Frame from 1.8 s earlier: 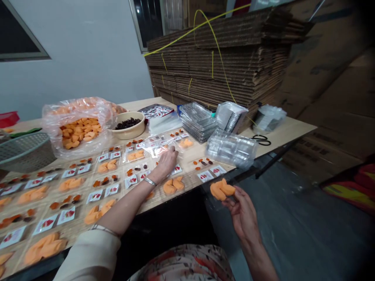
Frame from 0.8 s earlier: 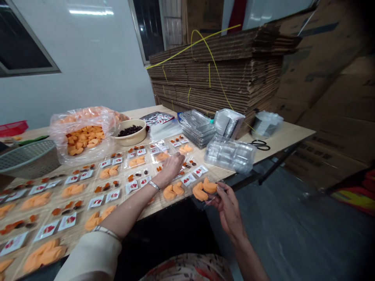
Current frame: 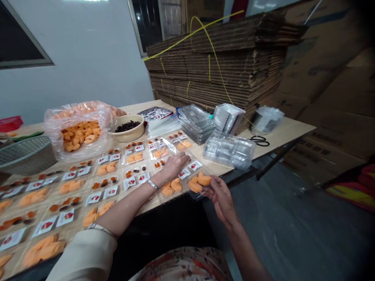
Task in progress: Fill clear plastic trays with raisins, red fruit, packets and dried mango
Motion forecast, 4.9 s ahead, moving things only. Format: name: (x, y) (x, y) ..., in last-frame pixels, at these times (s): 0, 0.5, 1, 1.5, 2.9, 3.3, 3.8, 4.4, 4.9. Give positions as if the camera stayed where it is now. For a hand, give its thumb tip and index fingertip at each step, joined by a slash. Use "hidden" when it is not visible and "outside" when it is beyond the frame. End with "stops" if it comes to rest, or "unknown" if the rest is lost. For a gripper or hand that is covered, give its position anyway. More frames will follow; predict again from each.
clear tray of dried mango and packets: (192, 173) (189, 164) (190, 159) (218, 145) (195, 154) (191, 155) (200, 160) (204, 165) (204, 166)
clear plastic bag: (175, 155) (183, 157) (190, 159) (220, 144) (200, 159) (195, 162) (204, 166) (207, 170) (205, 170)
wrapped bundle of empty clear trays: (229, 151) (229, 151) (229, 151) (229, 151) (233, 151) (235, 150) (244, 148) stops
left hand: (188, 160)/(189, 161) (201, 167)/(201, 170) (205, 175)/(212, 178) (241, 155)/(246, 155) (189, 166)/(204, 159) (185, 172)/(199, 166) (202, 174)/(215, 172) (195, 184)/(200, 174) (136, 181)/(147, 172)
right hand: (212, 179)/(212, 178) (199, 178)/(213, 172) (204, 174)/(210, 162) (235, 154)/(243, 145) (207, 159)/(202, 151) (210, 158)/(207, 153) (222, 159)/(219, 158) (220, 172)/(214, 167) (172, 152)/(168, 153)

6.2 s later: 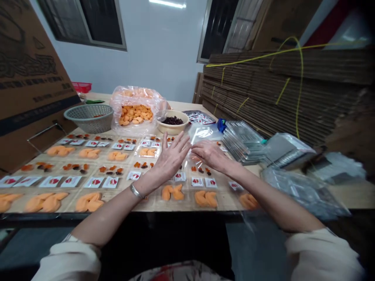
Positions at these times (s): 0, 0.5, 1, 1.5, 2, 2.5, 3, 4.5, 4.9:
clear tray of dried mango and packets: (204, 186) (204, 186) (207, 190) (214, 201) (228, 206) (223, 201) (218, 204) (213, 187) (233, 180)
clear plastic bag: (196, 137) (170, 162) (175, 163) (183, 156) (185, 152) (199, 157) (201, 163) (209, 186) (229, 179)
left hand: (185, 154)/(192, 148) (168, 157)/(172, 152) (182, 162)/(183, 160) (188, 165)/(189, 167) (200, 168)/(200, 171) (209, 173)/(209, 175) (211, 181)/(211, 178) (246, 226)/(247, 227) (268, 222)/(278, 226)
right hand: (190, 153)/(190, 155) (229, 198)/(229, 198) (227, 206)/(226, 208) (235, 224)/(235, 217) (254, 238)/(253, 226) (250, 231)/(250, 219) (246, 228)/(244, 218) (229, 216)/(237, 202) (261, 214)/(261, 202)

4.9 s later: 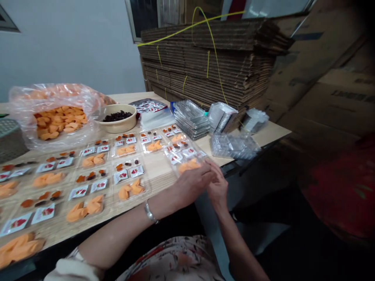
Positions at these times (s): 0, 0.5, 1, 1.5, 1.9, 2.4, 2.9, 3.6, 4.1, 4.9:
clear tray of dried mango and packets: (184, 157) (196, 158) stops
clear tray of dried mango and packets: (129, 178) (129, 178) (129, 178) (129, 178) (129, 178) (129, 178) (129, 178) (129, 178) (137, 184) (163, 192)
clear plastic bag: (184, 157) (202, 165) (200, 162) stops
clear plastic bag: hidden hidden hidden hidden (153, 133) (143, 154) (146, 156) (121, 156) (115, 160) (116, 155)
left hand: (206, 179)/(214, 179) (202, 164)/(205, 157) (149, 122)/(148, 119) unknown
right hand: (204, 175)/(203, 166) (222, 172)/(220, 159) (167, 151)/(161, 154) (184, 153)/(176, 155) (159, 158)/(166, 141) (146, 160)/(146, 150) (152, 167)/(162, 146) (147, 187)/(154, 183) (159, 186)/(162, 188) (179, 203)/(182, 191)

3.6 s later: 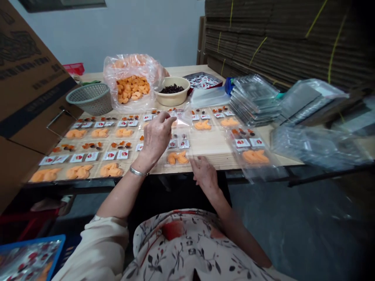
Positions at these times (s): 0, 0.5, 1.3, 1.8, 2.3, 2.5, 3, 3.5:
clear tray of dried mango and packets: (178, 148) (183, 154) (207, 169) (207, 163) (205, 165) (204, 165) (204, 164) (201, 159)
clear plastic bag: (179, 125) (173, 127) (171, 124) (177, 124) (192, 135) (192, 135) (199, 134) (200, 140)
left hand: (168, 122)/(175, 119) (161, 124)/(167, 121) (180, 132)/(183, 134) (192, 136)/(194, 139) (201, 142)/(202, 142) (201, 142)/(203, 140) (208, 142)/(208, 142) (210, 155)/(209, 156)
right hand: (191, 159)/(196, 158) (202, 162)/(203, 165) (222, 184)/(225, 175) (223, 178)/(224, 167) (222, 177)/(220, 167) (221, 177)/(219, 167) (221, 175)/(218, 166) (209, 179)/(222, 164)

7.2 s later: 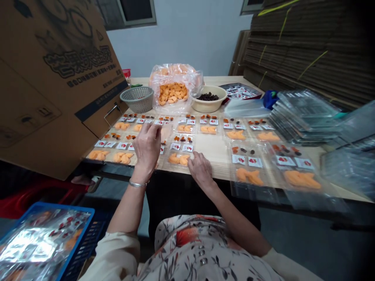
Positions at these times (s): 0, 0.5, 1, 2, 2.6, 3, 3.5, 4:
clear tray of dried mango and packets: (181, 151) (194, 160) (204, 163) (223, 166) (218, 168) (216, 169) (211, 166) (210, 155)
clear plastic bag: (163, 137) (181, 133) (185, 127) (193, 127) (208, 130) (212, 134) (210, 134) (214, 143)
left hand: (159, 129)/(160, 129) (174, 140)/(179, 142) (180, 137)/(181, 140) (206, 143)/(205, 145) (212, 144)/(212, 144) (217, 147)/(217, 147) (209, 147)/(211, 147) (217, 157)/(219, 156)
right hand: (191, 159)/(192, 156) (213, 167)/(212, 171) (220, 172)/(219, 166) (240, 179)/(240, 171) (237, 179)/(234, 173) (235, 179)/(232, 172) (229, 178)/(226, 171) (217, 171)/(225, 161)

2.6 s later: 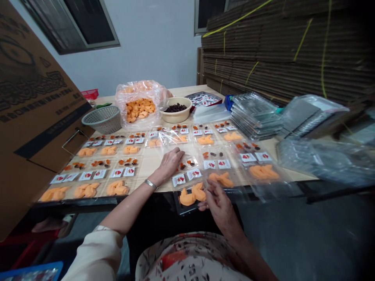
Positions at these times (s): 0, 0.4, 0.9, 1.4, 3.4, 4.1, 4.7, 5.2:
clear tray of dried mango and packets: (188, 181) (187, 182) (182, 180) (178, 168) (219, 168) (261, 157) (265, 156) (265, 156)
clear plastic bag: (176, 142) (179, 146) (177, 147) (178, 157) (220, 176) (264, 165) (270, 164) (270, 164)
left hand: (183, 155)/(184, 154) (187, 158)/(188, 158) (178, 160)/(181, 159) (183, 170)/(187, 168) (212, 171)/(202, 160) (253, 160)/(247, 144) (213, 151)/(217, 144) (201, 144)/(200, 143)
right hand: (206, 189)/(205, 181) (204, 189)/(204, 181) (199, 189)/(199, 181) (186, 185)/(196, 171) (236, 189)/(238, 185) (288, 171)/(290, 169) (249, 183)/(242, 171) (209, 144)/(208, 139)

